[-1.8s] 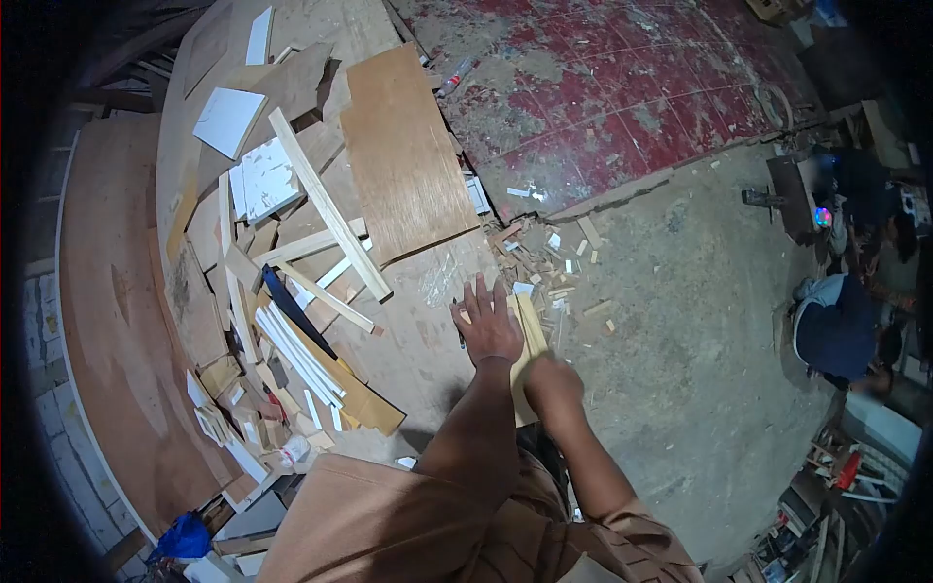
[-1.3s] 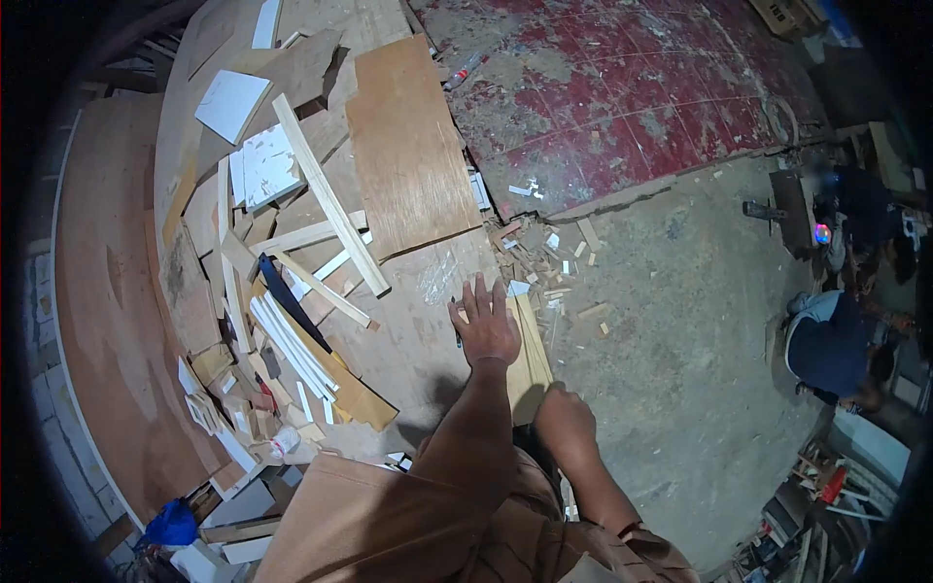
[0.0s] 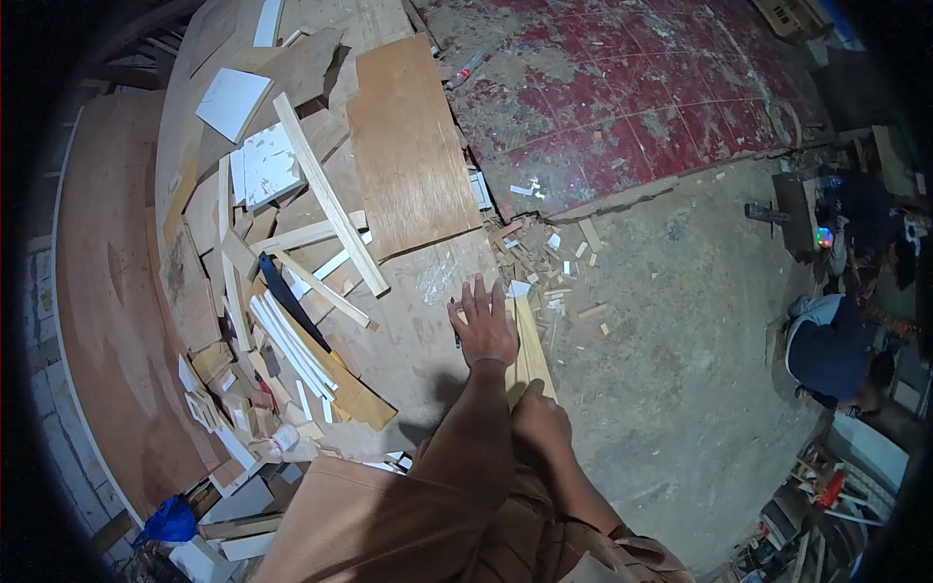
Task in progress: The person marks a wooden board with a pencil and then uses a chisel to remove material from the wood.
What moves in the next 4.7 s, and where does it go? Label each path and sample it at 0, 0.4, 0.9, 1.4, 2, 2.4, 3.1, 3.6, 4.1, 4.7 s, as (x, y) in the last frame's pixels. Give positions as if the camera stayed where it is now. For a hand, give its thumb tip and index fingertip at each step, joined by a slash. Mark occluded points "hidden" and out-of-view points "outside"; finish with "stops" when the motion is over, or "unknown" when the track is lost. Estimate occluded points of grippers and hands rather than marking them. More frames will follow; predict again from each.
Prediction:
chisel: (525, 388) hidden hidden hidden (538, 396) (518, 329) (528, 375) (523, 347) (522, 341) (533, 406)
pale wooden board: (526, 356) (526, 354) (525, 344) (526, 346) (526, 360) (522, 318) (526, 355) (526, 331) (522, 328) (524, 369)
right hand: (522, 403)/(535, 398) (530, 394)/(536, 397) (518, 368)/(527, 370) (524, 378)/(529, 379) (540, 405)/(544, 403) (521, 346)/(526, 347) (534, 388)/(538, 387) (527, 362)/(532, 360) (528, 362)/(531, 360) (542, 419)/(545, 418)

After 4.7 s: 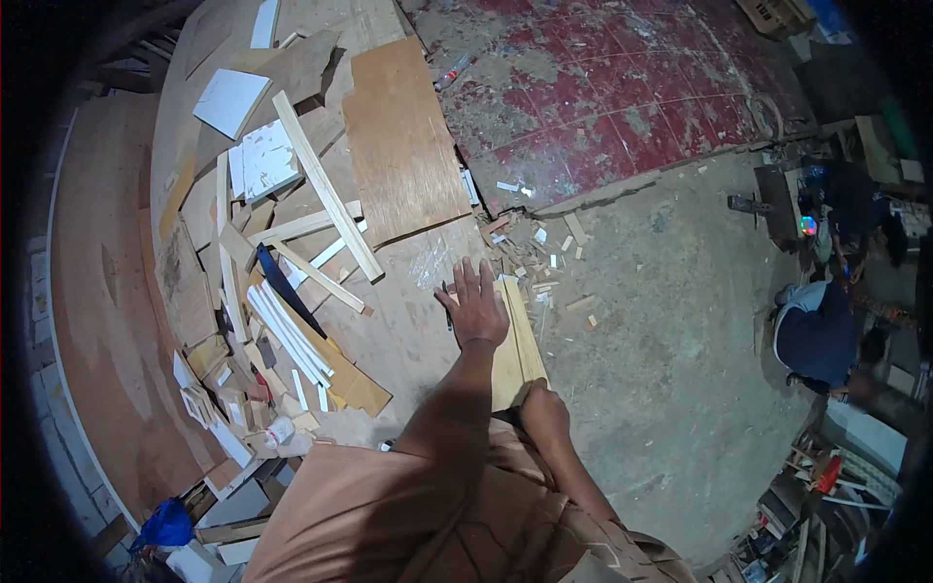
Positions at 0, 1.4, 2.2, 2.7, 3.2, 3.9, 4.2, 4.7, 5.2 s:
chisel: (525, 383) (511, 326) (523, 362) (512, 330) (511, 311) (519, 354) (516, 335) (526, 360) (530, 376)
pale wooden board: (515, 348) (497, 341) (504, 343) (499, 340) (491, 347) (503, 340) (500, 343) (507, 344) hidden
right hand: (534, 396)/(537, 395) (519, 346)/(522, 345) (523, 373)/(525, 377) (519, 346)/(523, 347) (516, 330)/(515, 330) (525, 371)/(528, 373) (519, 353)/(520, 354) (527, 377)/(528, 376) (533, 386)/(535, 387)

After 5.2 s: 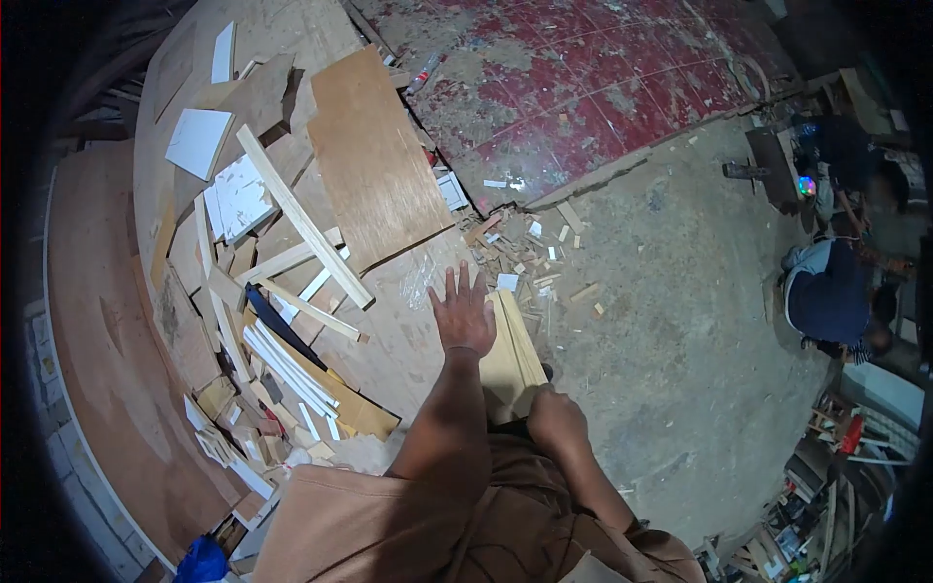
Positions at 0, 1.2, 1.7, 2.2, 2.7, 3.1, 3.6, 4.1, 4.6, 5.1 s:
chisel: (535, 389) (535, 388) (522, 361) (513, 336) (507, 318) (523, 371) (534, 392) (537, 390) (524, 354) (527, 378)
right hand: (539, 399)/(542, 399) (539, 407)/(541, 402) (521, 375)/(527, 372) (517, 353)/(519, 352) (507, 338)/(512, 346) (528, 388)/(531, 386) (535, 406)/(541, 402) (541, 400)/(544, 396) (532, 367)/(534, 367) (518, 395)/(532, 395)

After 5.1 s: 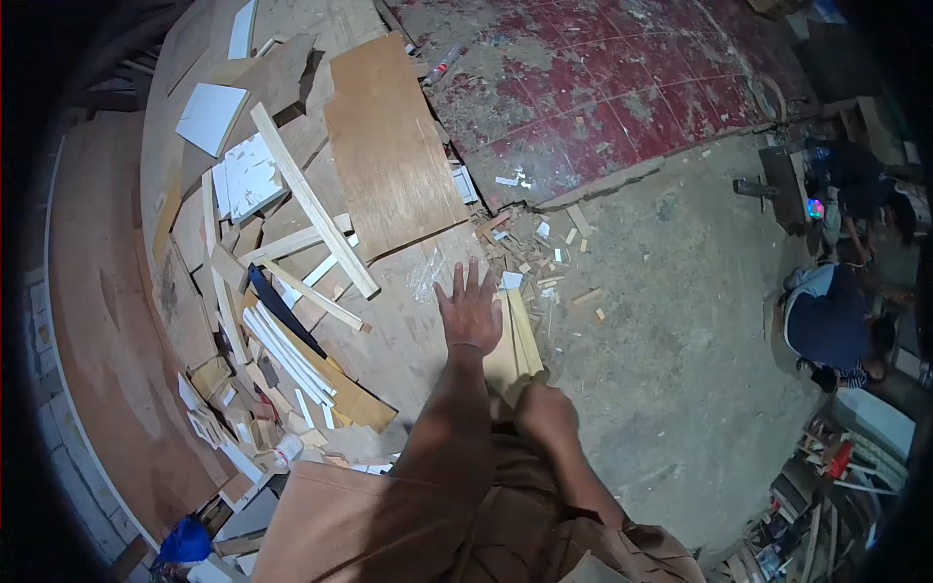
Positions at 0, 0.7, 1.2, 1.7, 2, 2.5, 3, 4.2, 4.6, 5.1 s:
chisel: (531, 380) (542, 394) (530, 373) (522, 355) (537, 375) (539, 396) (530, 374) (515, 327) (522, 351) (537, 379)
right hand: (520, 396)/(533, 397) (538, 400)/(543, 400) (527, 376)/(532, 377) (522, 366)/(524, 368) (538, 381)/(541, 384) (537, 397)/(541, 400) (536, 386)/(537, 386) (515, 344)/(519, 348) (526, 366)/(528, 367) (541, 394)/(542, 392)

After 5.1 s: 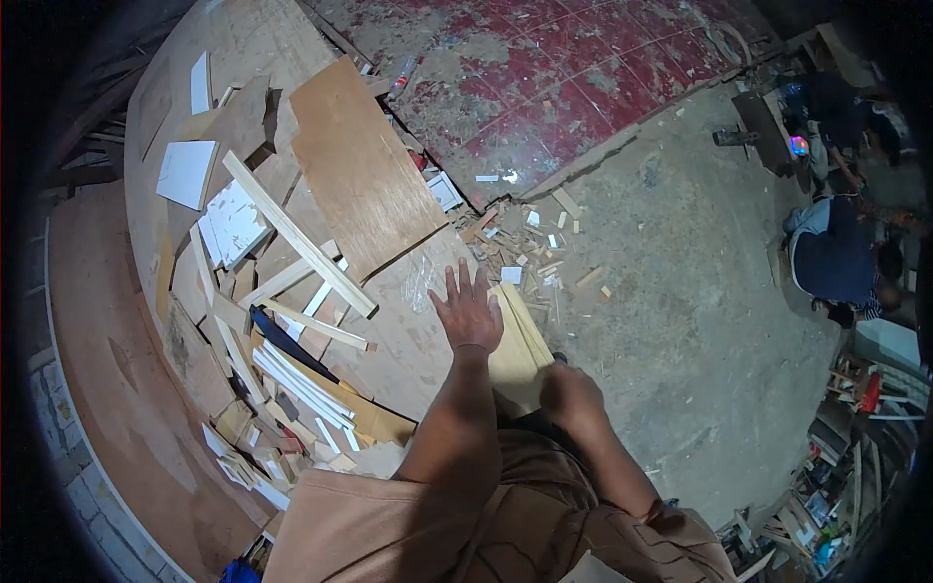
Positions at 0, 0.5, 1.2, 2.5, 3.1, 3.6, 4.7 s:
chisel: (544, 367) (523, 329) (531, 357) (523, 331) (520, 319) (537, 362) (509, 301)
right hand: (551, 381)/(552, 378) (532, 349)/(535, 342) (537, 369)/(542, 364) (525, 350)/(532, 348) (526, 341)/(529, 337) (542, 376)/(549, 374) (509, 313)/(518, 314)

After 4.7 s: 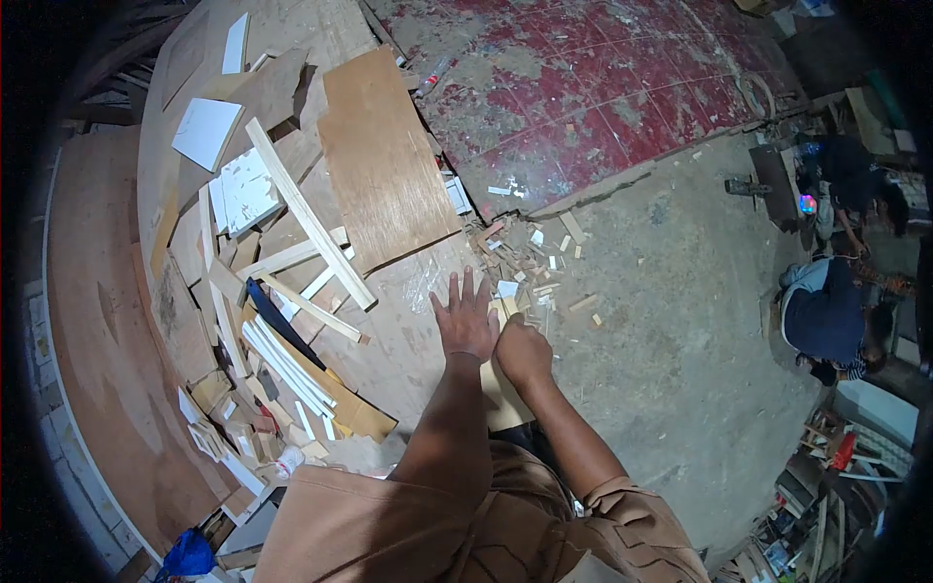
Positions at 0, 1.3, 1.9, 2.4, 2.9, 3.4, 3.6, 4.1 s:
chisel: (509, 316) (505, 311) (503, 311) (503, 307) (506, 316) (523, 379) (537, 412) (518, 343)
pale wooden board: hidden (492, 381) (491, 382) (498, 382) (498, 382) (508, 368) (512, 367) (500, 368)
right hand: (507, 327)/(516, 330) (497, 315)/(509, 322) (497, 313)/(509, 322) (496, 316)/(506, 322) (506, 331)/(513, 329) (530, 396)/(535, 391) (543, 424)/(547, 418) (521, 362)/(523, 360)

